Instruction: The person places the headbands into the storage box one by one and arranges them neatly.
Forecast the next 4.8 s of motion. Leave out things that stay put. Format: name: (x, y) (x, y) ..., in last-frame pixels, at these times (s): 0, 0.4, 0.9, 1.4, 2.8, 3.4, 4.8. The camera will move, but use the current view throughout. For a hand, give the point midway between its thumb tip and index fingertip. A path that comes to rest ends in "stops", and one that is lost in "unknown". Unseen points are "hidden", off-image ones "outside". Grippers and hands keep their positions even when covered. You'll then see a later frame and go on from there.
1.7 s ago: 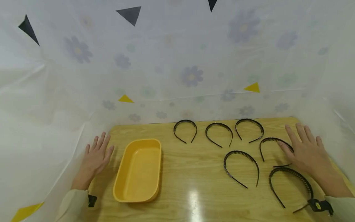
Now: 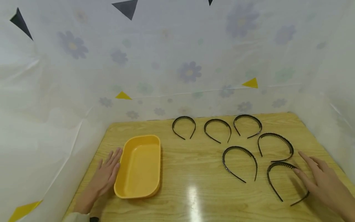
yellow plastic storage box: (139, 166) (148, 165) (166, 165) (185, 165) (197, 160) stops
black toothed headband: (287, 181) (287, 181) (287, 181) (287, 181) (288, 180) (287, 175) (263, 156)
left hand: (122, 157) (132, 156) unknown
right hand: (298, 159) (298, 164) (298, 170) (300, 177) (305, 177) (304, 171) (277, 151)

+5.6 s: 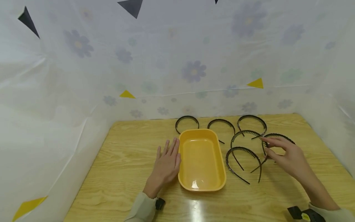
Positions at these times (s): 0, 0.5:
black toothed headband: (248, 149) (236, 145)
right hand: (265, 144) (251, 139)

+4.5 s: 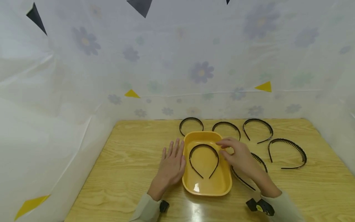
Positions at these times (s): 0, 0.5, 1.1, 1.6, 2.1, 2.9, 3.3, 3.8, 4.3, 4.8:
black toothed headband: (250, 169) (250, 169) (250, 169) (250, 169) (250, 169) (250, 168) (249, 168) (247, 164) (247, 160) (248, 156)
right hand: (220, 148) (236, 149) (249, 150) (254, 151) (256, 154) (255, 160) (256, 160) (257, 160) (258, 155) (262, 151)

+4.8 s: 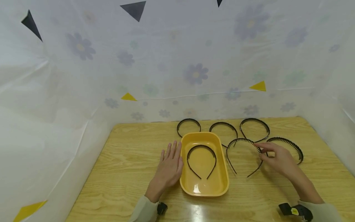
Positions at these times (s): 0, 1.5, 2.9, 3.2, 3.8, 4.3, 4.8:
black toothed headband: (244, 156) (237, 152) (211, 151) (207, 152) (203, 154) (201, 156) (201, 157)
right hand: (258, 150) (252, 147) (225, 144) (221, 145) (215, 145) (212, 147) (211, 148)

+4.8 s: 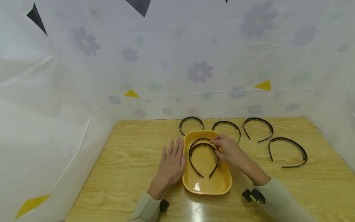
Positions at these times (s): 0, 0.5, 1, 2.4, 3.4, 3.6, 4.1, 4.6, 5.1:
right hand: (214, 146) (214, 148) (214, 148) (215, 147) (211, 149) (211, 149) (215, 146) (220, 145) (233, 140)

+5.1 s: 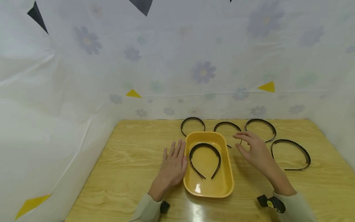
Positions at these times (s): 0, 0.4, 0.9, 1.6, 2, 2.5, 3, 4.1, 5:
black toothed headband: (291, 154) (291, 154) (291, 154) (291, 154) (291, 154) (291, 155) (289, 153) (287, 139) (266, 139)
right hand: (236, 142) (244, 139) (263, 136) (287, 138) (296, 143) (302, 150) (304, 152) (301, 138) (280, 135)

